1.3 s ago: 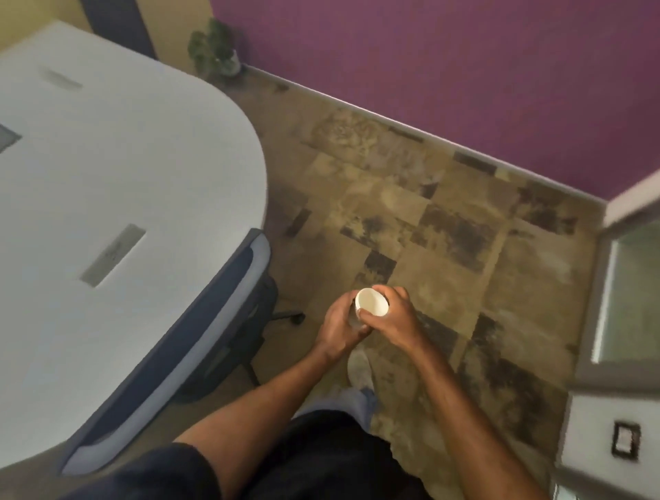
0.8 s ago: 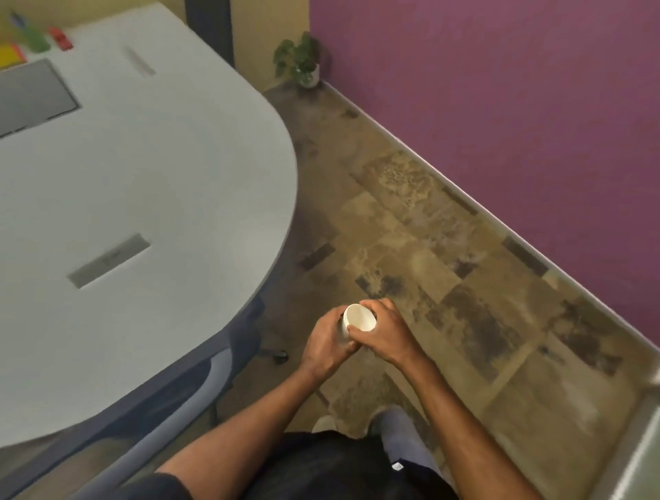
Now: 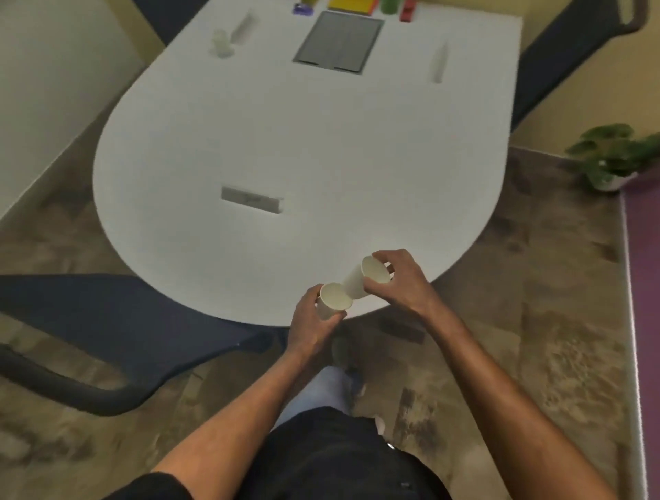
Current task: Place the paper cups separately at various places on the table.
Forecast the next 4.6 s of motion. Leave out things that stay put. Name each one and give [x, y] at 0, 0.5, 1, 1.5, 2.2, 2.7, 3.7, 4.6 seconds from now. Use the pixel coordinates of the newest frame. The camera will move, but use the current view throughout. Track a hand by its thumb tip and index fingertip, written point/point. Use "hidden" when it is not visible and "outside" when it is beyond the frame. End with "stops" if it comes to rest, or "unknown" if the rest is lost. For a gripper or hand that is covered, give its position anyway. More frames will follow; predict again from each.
white paper cup: [368, 275] [328, 197] [296, 199] [299, 206] stops
white paper cup: [333, 301] [295, 245] [284, 248] [289, 253] [296, 241] [357, 209] [551, 141] [538, 32]
left hand: [352, 309]/[333, 286] [309, 247]/[285, 239] [298, 247]/[271, 245] [304, 251]/[275, 254] [310, 242]/[284, 241] [369, 210]/[348, 203] [565, 146]/[538, 134] [552, 36]/[528, 29]
right hand: [365, 284]/[370, 268] [322, 200]/[325, 183] [295, 203]/[291, 181] [301, 211]/[292, 190] [319, 199]/[323, 173] [380, 206]/[381, 192] [562, 139]/[555, 134] [547, 33]/[526, 27]

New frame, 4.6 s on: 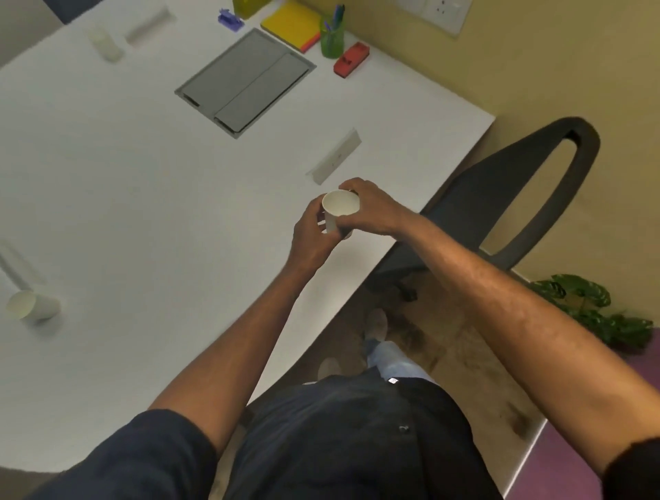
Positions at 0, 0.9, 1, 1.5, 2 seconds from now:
white paper cup: [340, 210] [376, 136] [376, 134] [372, 119] [374, 119]
left hand: [352, 226]/[334, 198] [325, 187]/[306, 176] [320, 193]/[302, 182] [312, 199]/[295, 188] [311, 200]/[294, 189]
right hand: [336, 225]/[340, 191] [376, 147]/[378, 124] [374, 146]/[378, 121] [369, 130]/[376, 106] [369, 132]/[382, 99]

